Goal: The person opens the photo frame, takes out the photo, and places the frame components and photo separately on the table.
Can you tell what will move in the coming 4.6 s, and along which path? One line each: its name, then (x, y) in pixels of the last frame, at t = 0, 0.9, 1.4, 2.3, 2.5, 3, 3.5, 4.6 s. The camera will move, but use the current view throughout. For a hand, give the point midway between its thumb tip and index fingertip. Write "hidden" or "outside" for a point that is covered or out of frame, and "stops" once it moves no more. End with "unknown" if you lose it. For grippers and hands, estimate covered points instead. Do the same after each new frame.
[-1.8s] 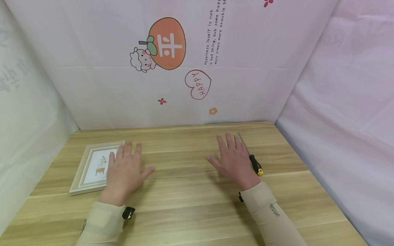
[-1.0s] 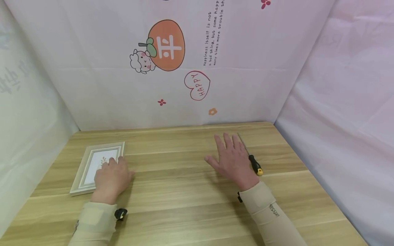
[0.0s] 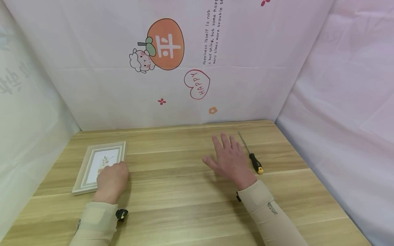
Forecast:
white photo frame: (100, 167) (109, 167) (115, 166) (128, 165) (131, 164) (138, 164) (143, 165) (155, 165)
left hand: (125, 173) (133, 175) (138, 174) (150, 174) (153, 174) (159, 174) (166, 174) (182, 178)

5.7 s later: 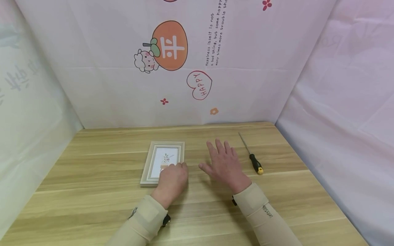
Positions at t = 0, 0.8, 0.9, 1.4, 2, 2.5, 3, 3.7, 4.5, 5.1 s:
white photo frame: (164, 163) (165, 163) (165, 162) (167, 164) (169, 166) (174, 166) (179, 165) (184, 163) (186, 162) (185, 159)
left hand: (185, 172) (187, 173) (187, 174) (190, 174) (193, 178) (168, 171) (164, 174) (170, 174) unknown

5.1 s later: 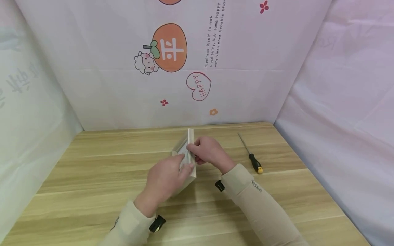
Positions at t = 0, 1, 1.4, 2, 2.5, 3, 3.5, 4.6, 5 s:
white photo frame: (186, 159) (183, 157) (177, 155) (175, 158) (176, 160) (176, 160) (178, 161) (183, 164) (187, 165)
left hand: (192, 162) (190, 163) (184, 161) (178, 159) (173, 158) (168, 158) (165, 160) (172, 176) (175, 178)
right hand: (195, 152) (191, 147) (195, 148) (196, 158) (196, 162) (197, 162) (198, 167) (205, 166) (206, 164)

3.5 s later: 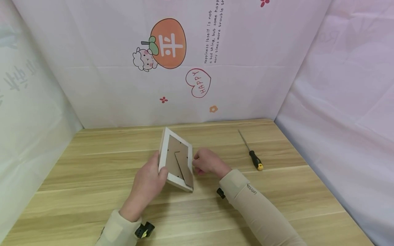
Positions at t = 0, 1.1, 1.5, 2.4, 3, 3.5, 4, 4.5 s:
white photo frame: (177, 159) (183, 162) (187, 162) (191, 163) stops
left hand: (164, 158) (172, 174) (174, 176) (180, 176) (183, 174) stops
right hand: (198, 165) (205, 164) (206, 161) (211, 162) (217, 154) (246, 151) (255, 153) (255, 154)

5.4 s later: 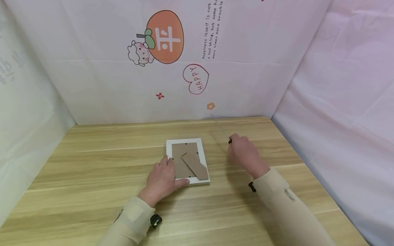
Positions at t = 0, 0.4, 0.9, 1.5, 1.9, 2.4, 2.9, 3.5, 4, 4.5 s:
black and yellow screwdriver: (231, 140) (224, 147) (215, 155) (212, 157) (211, 159) (212, 153) (213, 146) (213, 152) (214, 147) (217, 140)
right hand: (236, 142) (226, 147) (217, 157) (213, 160) (214, 162) (211, 154) (212, 148) (214, 155) (215, 149) (216, 144)

